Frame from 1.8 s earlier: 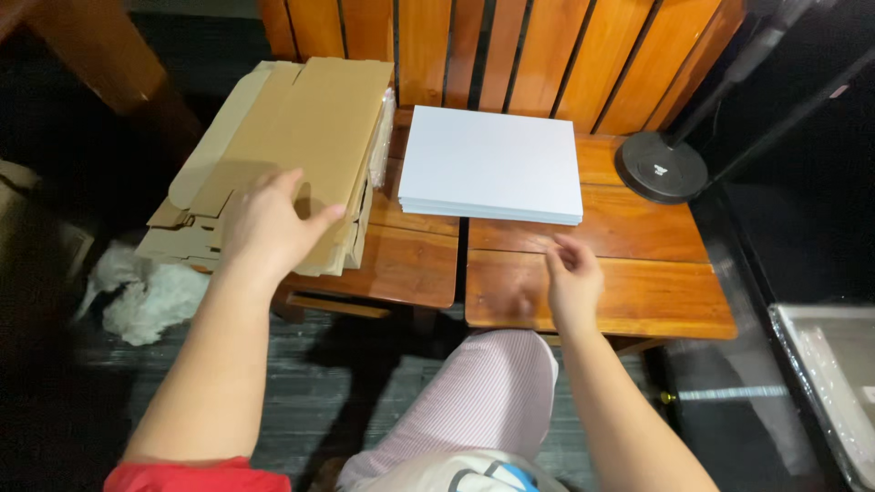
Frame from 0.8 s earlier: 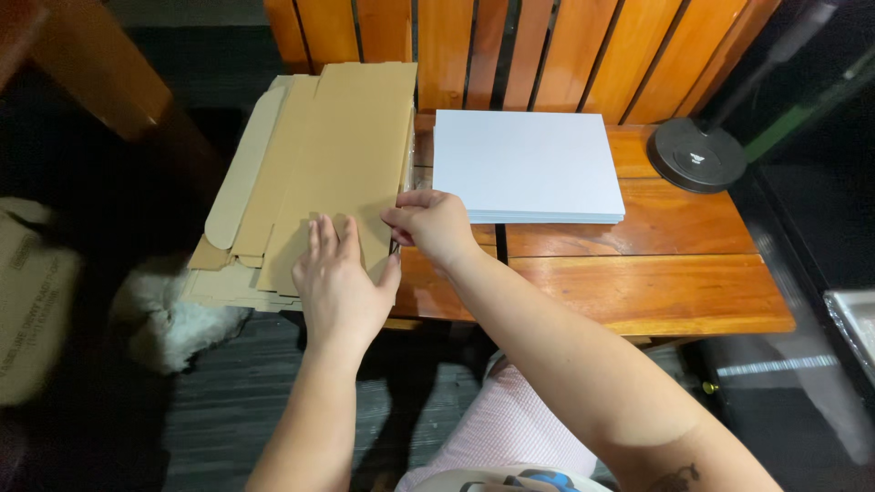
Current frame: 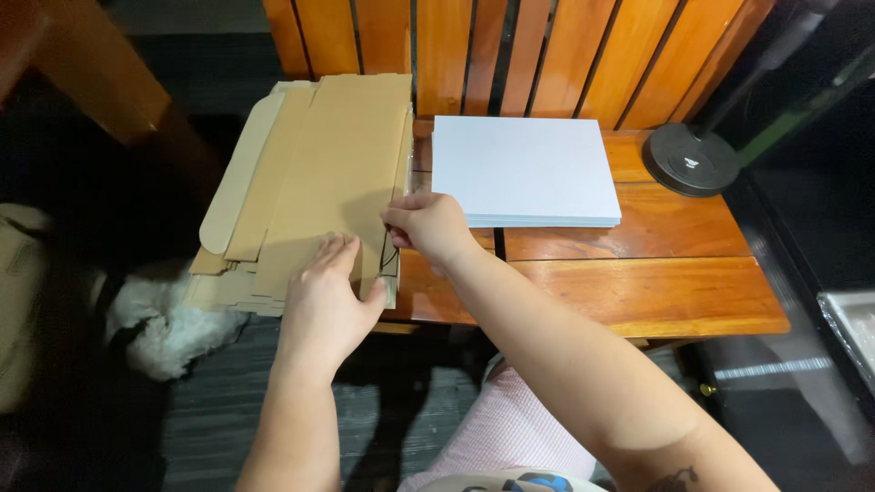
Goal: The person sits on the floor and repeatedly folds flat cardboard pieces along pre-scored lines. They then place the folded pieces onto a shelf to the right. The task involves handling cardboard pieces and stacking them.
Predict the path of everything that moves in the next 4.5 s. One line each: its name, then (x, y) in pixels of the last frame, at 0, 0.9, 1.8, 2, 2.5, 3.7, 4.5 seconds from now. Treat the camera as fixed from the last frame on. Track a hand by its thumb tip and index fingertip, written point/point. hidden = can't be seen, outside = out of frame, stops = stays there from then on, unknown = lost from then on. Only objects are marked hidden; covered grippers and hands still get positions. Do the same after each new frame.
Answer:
brown die-cut cardboard blank: hidden hidden hidden hidden hidden (637, 235) (658, 237)
brown die-cut cardboard blanks: (328, 171) (437, 171) (593, 228) (592, 230) (598, 222) hidden hidden
left hand: (380, 281)/(359, 241) (386, 283)/(413, 235) (529, 304)/(538, 270) (525, 301)/(534, 263) (536, 264)/(511, 249) (580, 274)/(573, 246) (539, 239)/(533, 216)
right hand: (386, 211)/(392, 210) (498, 220)/(494, 192) (618, 280)/(624, 260) (627, 287)/(645, 269) (568, 326)/(608, 268) (732, 339)/(745, 347) (613, 289)/(625, 265)

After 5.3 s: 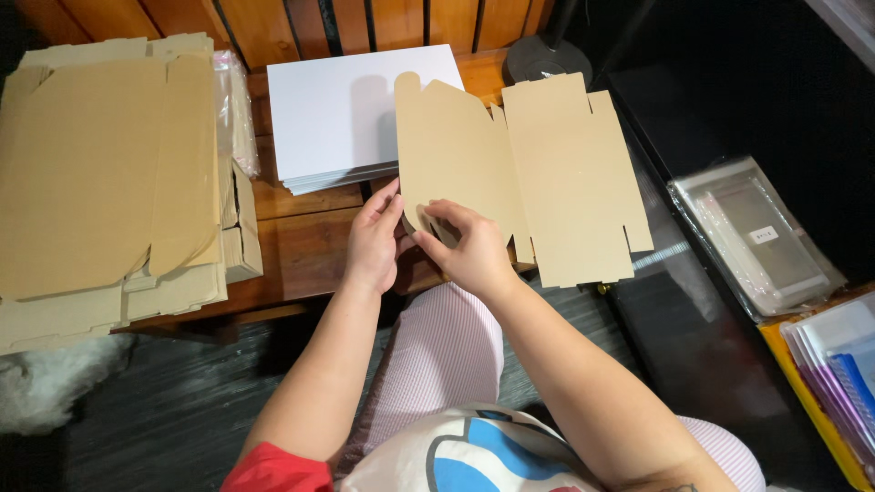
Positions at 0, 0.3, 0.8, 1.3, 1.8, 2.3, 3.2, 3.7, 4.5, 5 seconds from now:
brown die-cut cardboard blank: (513, 178) (513, 176) (576, 149) (585, 174) (589, 182) (597, 174) (670, 187) (694, 107) outside outside
brown die-cut cardboard blank: hidden hidden (445, 156) (463, 179) stops
left hand: (401, 193)/(403, 176) (403, 205)/(384, 176) (483, 219)/(486, 218) (546, 216)/(531, 203) (557, 194)/(527, 192) (559, 207)/(553, 208) (628, 183)/(603, 167) (693, 175)/(654, 141) outside outside
right hand: (415, 237)/(426, 212) (433, 215)/(423, 208) (659, 193)/(647, 189) (650, 239)/(683, 231) (597, 245)/(621, 233) (551, 248)/(572, 204) (665, 273)/(651, 236) (721, 226)/(710, 187) outside outside

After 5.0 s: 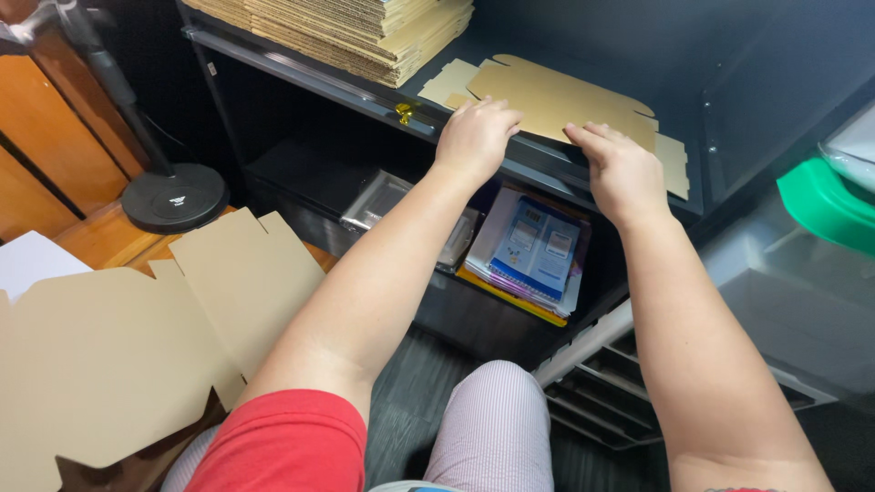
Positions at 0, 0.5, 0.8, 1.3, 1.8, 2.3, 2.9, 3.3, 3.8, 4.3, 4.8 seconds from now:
brown die-cut cardboard blank: (561, 109) (562, 102) (560, 106) (400, 114) stops
brown die-cut cardboard blank: (150, 335) (150, 335) (150, 335) (150, 335) (150, 335) (202, 330) stops
left hand: (521, 125)/(520, 119) (509, 123)/(513, 121) (507, 124)/(512, 129) (473, 139)/(481, 119) (200, 286)/(200, 273) outside outside outside outside outside outside
right hand: (592, 146)/(568, 126) (577, 150)/(570, 130) (578, 149)/(569, 138) (576, 143)/(578, 116) (391, 237)/(384, 235) (145, 461)/(121, 415) (132, 459)/(110, 419) (128, 449)/(112, 425) (126, 446)/(108, 421) (126, 445)/(108, 421) (123, 449)/(99, 423)

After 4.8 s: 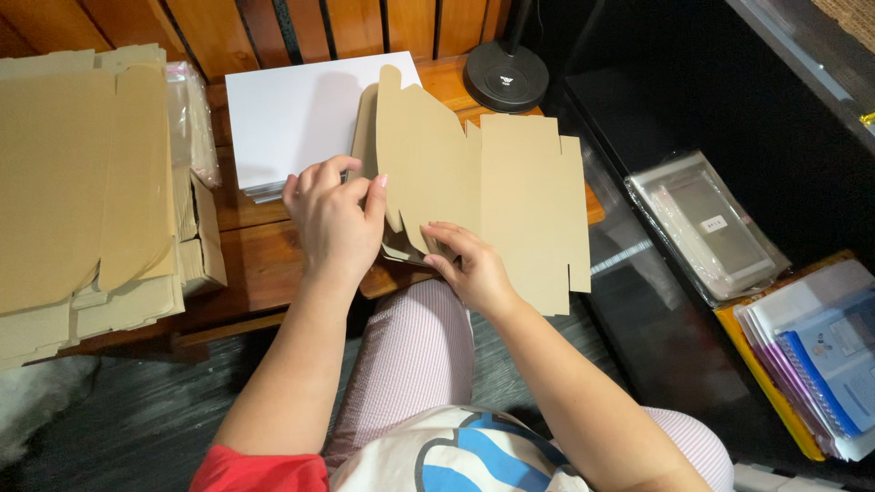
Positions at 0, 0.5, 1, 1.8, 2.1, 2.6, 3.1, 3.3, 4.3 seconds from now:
brown die-cut cardboard blank: (479, 195) (512, 144) (555, 198) (547, 209) (554, 201) (635, 198) (674, 228) (629, 193) hidden
left hand: (384, 179)/(372, 197) (517, 209)/(525, 174) (522, 236)/(505, 204) (509, 218)/(484, 198) (518, 209)/(507, 203) (547, 211)/(549, 195) (626, 230)/(689, 162) (807, 250)/outside outside
right hand: (423, 257)/(422, 229) (497, 219)/(526, 189) (589, 256)/(651, 240) (563, 267)/(593, 256) (568, 269)/(601, 252) (664, 255)/(677, 230) (690, 281)/(705, 262) (725, 302)/(712, 301) outside

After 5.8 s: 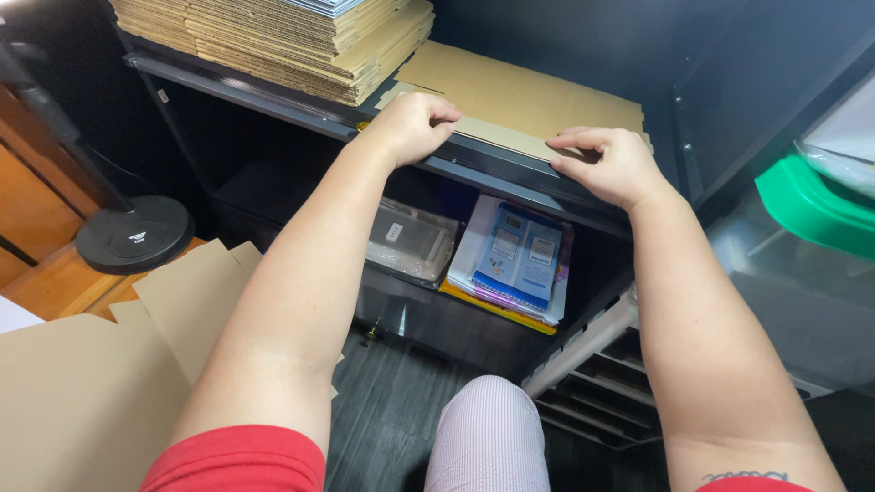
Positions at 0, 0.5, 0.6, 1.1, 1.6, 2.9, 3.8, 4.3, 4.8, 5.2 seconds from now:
brown die-cut cardboard blank: (520, 102) (522, 101) (523, 103) (377, 115) stops
brown die-cut cardboard blank: (123, 369) (123, 369) (123, 369) (123, 369) (168, 368) (188, 354) (179, 346) (185, 346) (185, 324) (236, 291)
brown die-cut cardboard blanks: hidden hidden hidden hidden hidden hidden hidden hidden (64, 396) (41, 416)
left hand: (448, 127)/(462, 120) (447, 125)/(457, 126) (447, 128)/(458, 131) (275, 228)/(279, 215) outside (0, 393)/(13, 375) (57, 410)/(22, 369) (75, 405)/(44, 362) outside (133, 417)/(87, 389)
right hand: (553, 161)/(552, 143) (550, 164)/(552, 143) (549, 163)/(552, 137) (473, 156)/(475, 149) (205, 404)/(192, 380) (152, 459)/(141, 395) (138, 427)/(125, 378) (147, 403)/(134, 369) (208, 336)/(200, 337) (287, 302)/(297, 301)

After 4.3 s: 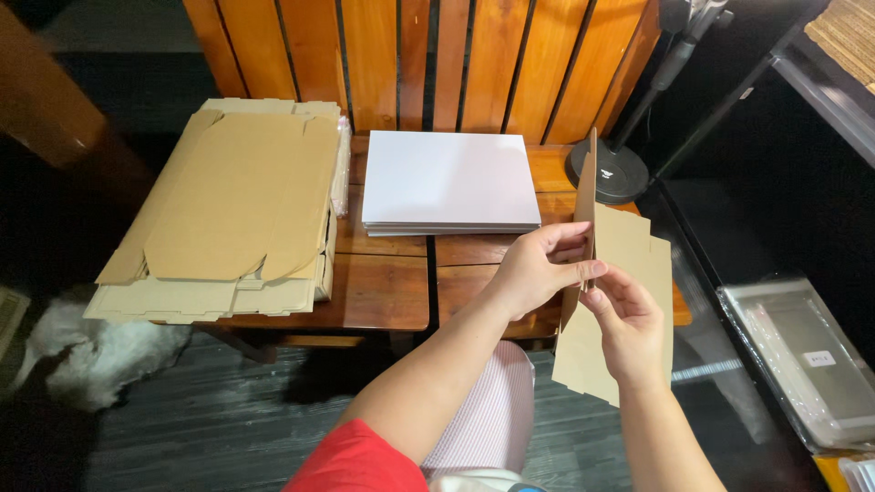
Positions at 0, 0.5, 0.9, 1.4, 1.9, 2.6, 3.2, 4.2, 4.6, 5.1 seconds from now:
brown die-cut cardboard blank: (608, 273) (616, 258) (654, 265) (645, 298) (639, 303) (664, 280) (727, 271) hidden outside outside
brown die-cut cardboard blanks: hidden (543, 240) (506, 234) (517, 246) stops
left hand: (610, 266)/(590, 222) (507, 248)/(509, 201) (550, 283)/(551, 246) (587, 316)/(571, 292) (594, 304)/(571, 282) (638, 288)/(625, 282) (659, 231)/(702, 208) outside outside outside
right hand: (590, 291)/(600, 264) (664, 292)/(654, 285) (712, 319)/(721, 326) (689, 357)/(729, 359) (654, 360)/(705, 367) (621, 339)/(645, 315) (793, 345)/(781, 307) unknown

